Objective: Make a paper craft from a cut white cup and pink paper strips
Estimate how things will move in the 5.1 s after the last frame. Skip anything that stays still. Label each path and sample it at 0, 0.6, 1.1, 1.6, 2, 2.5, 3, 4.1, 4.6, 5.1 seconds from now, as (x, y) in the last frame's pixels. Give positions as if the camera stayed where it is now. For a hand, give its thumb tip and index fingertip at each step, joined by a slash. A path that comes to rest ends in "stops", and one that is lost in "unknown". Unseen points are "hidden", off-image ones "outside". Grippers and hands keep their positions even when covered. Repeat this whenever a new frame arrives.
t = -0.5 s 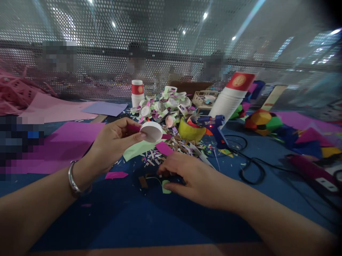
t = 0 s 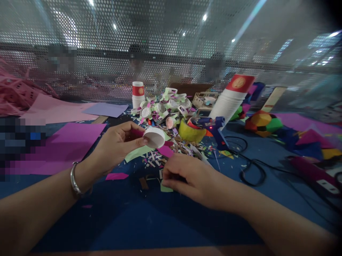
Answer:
cut white cup with paper tabs: (154, 137) (163, 154) (164, 160) (164, 162) (164, 162) (163, 154) (166, 156) (170, 159) (171, 161) (170, 164)
small light green paper tab: (166, 187) (168, 173) (171, 160) (169, 159) (170, 157) (170, 152) (171, 150) hidden hidden hidden
left hand: (151, 140)/(147, 135) (154, 152)/(156, 148) (157, 159)/(159, 157) (157, 161)/(158, 159) (157, 160)/(157, 160) (157, 154)/(155, 149) (161, 158)/(157, 152) (165, 161)/(157, 154) (166, 161)/(157, 155) (158, 164)/(161, 161)
right hand: (165, 182)/(169, 185) (179, 151)/(180, 153) (174, 154)/(175, 156) (173, 156)/(173, 156) (171, 159)/(171, 154) (179, 148)/(183, 147) (178, 148)/(181, 147) (177, 151)/(176, 145) (176, 154)/(173, 145) (169, 161)/(169, 150)

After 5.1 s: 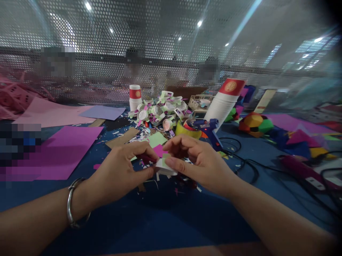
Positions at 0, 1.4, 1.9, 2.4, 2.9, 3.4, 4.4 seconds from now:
cut white cup with paper tabs: (166, 166) (164, 157) (163, 153) (163, 154) (161, 157) (162, 153) (162, 154)
small light green paper tab: hidden (173, 148) (171, 140) (171, 140) (172, 143) (169, 143) (169, 146)
left hand: (154, 166)/(157, 163) (160, 159)/(153, 154) (159, 154)/(153, 153) (158, 151)/(157, 152) (157, 155)/(152, 152) (158, 158)/(149, 155) (160, 161)/(152, 158)
right hand: (165, 163)/(165, 152) (176, 144)/(172, 144) (171, 155)/(173, 146) (171, 156)/(173, 146) (169, 160)/(175, 154) (169, 158)/(174, 148) (170, 160)/(175, 151)

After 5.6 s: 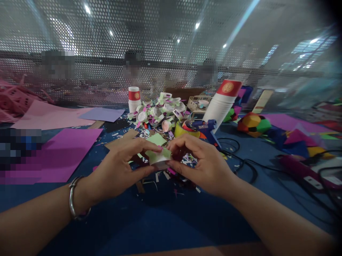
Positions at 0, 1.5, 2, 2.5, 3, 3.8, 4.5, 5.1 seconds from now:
cut white cup with paper tabs: (160, 159) (158, 157) (159, 158) (159, 160) (160, 162) (159, 164) (157, 169) (158, 171)
left hand: (156, 167)/(162, 152) (149, 163)/(151, 161) (147, 163)/(153, 163) (148, 164)/(162, 156) (149, 167)/(163, 155) (152, 169)/(165, 163) (150, 176)/(164, 169) (160, 181)/(164, 169)
right hand: (170, 160)/(171, 155) (171, 160)/(170, 147) (171, 162)/(170, 153) (170, 163)/(173, 159) (171, 164)/(174, 160) (170, 166)/(171, 162) (164, 172)/(170, 168) (169, 176)/(173, 172)

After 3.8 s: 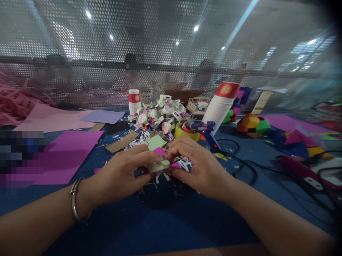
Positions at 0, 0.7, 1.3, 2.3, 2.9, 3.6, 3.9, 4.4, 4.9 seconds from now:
cut white cup with paper tabs: (159, 166) (157, 170) (158, 173) (159, 164) (160, 167) (158, 164) (158, 165) (153, 155) (153, 157)
left hand: (152, 171)/(165, 165) (150, 177)/(164, 170) (160, 182)/(164, 171) (157, 170)/(155, 161) (157, 172)/(157, 164) (156, 161)/(155, 158) (156, 161)/(155, 159) (152, 149)/(154, 153) (153, 149)/(148, 151)
right hand: (170, 167)/(171, 163) (164, 173)/(170, 169) (169, 177)/(173, 174) (165, 172)/(169, 159) (166, 174)/(171, 165) (166, 174)/(171, 166) (165, 173)/(172, 165) (167, 151)/(168, 161) (168, 149)/(170, 160)

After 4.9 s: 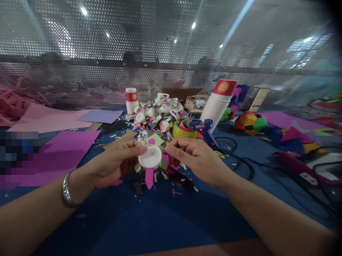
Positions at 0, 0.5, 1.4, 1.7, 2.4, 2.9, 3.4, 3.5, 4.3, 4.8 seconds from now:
cut white cup with paper tabs: (150, 156) (148, 179) (149, 178) (148, 176) (160, 191) (163, 199) (155, 197) (155, 194) (160, 191) (158, 191)
white pen: hidden (209, 174) (209, 174) (209, 174) (209, 174) (209, 174) (193, 176) (194, 179) (208, 193) (170, 176)
left hand: (150, 148)/(145, 150) (158, 169)/(154, 158) (158, 191)/(154, 172) (153, 187)/(152, 171) (162, 204)/(167, 175) (148, 209)/(176, 190) (155, 213)/(168, 189) (162, 216)/(165, 184) (163, 210)/(161, 182) (162, 208)/(161, 180)
right hand: (165, 148)/(167, 159) (170, 144)/(173, 150) (191, 155)/(192, 159) (194, 157)/(191, 158) (196, 157)/(188, 160) (196, 160)/(189, 166) (198, 168)/(191, 170) (200, 170)/(193, 172) (200, 200)/(197, 197) (174, 193)/(168, 193)

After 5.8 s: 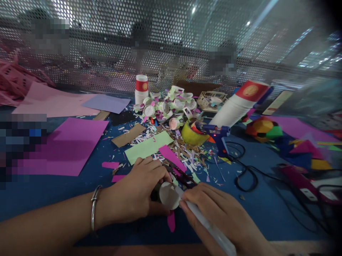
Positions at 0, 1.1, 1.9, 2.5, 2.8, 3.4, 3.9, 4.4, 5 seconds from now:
white pen: (204, 222) (196, 175) (206, 185) (200, 182) (205, 181) (211, 182) (206, 186) (201, 187) (200, 192)
left hand: (173, 214)/(170, 187) (170, 215)/(168, 186) (170, 210)/(171, 186) (171, 210)/(169, 187) (171, 211)/(170, 187) (179, 220)/(170, 183) (176, 214)/(171, 185) stops
right hand: (193, 203)/(181, 204) (176, 177)/(179, 184) (187, 183)/(193, 196) (183, 183)/(189, 195) (185, 178)/(193, 194) (189, 171)/(194, 183) (184, 178)/(187, 187) (180, 179)/(182, 186) (180, 186)/(182, 195)

